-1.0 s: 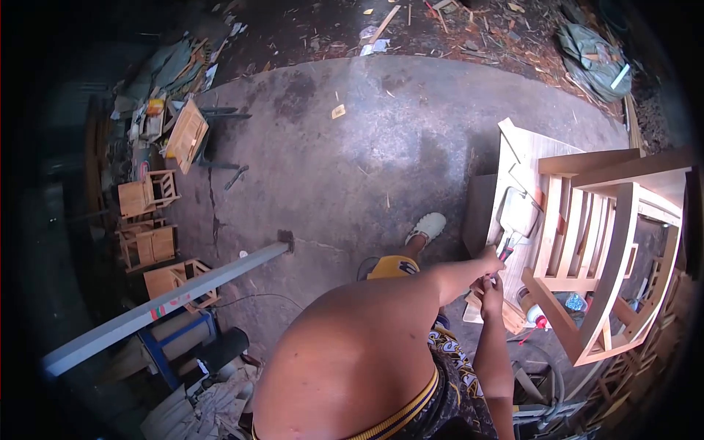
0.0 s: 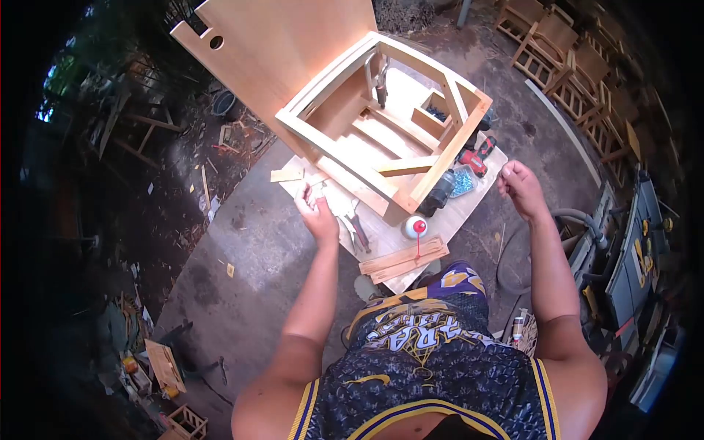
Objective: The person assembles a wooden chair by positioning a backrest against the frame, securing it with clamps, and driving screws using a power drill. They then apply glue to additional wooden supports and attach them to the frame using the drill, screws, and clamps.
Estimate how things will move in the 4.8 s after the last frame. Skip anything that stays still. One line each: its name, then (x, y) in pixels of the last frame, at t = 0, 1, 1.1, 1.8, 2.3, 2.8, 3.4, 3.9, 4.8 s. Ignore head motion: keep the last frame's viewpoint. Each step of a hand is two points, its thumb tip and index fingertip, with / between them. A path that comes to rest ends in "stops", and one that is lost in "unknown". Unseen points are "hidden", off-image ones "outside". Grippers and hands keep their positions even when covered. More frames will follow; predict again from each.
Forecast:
silver locking C-clamp with black and red handle: (378, 80) (378, 80) (373, 80) (373, 80) (389, 100) (405, 115) (410, 157) (490, 227) (332, 233)
left hand: (323, 196)/(309, 186) (395, 132)/(386, 130) (389, 116)/(378, 114) (384, 95)/(375, 96) (398, 113)/(388, 115) (412, 153)/(402, 157) (425, 181)/(424, 182) (486, 254)/(476, 254) (349, 266)/(345, 263)
right hand: (503, 169)/(499, 175) (382, 92)/(377, 93) (383, 95)/(376, 91) (391, 81)/(384, 81) (399, 93)/(395, 93) (459, 85)/(451, 84) (534, 175)/(527, 171) (499, 251)/(486, 258) (469, 291)/(474, 281)

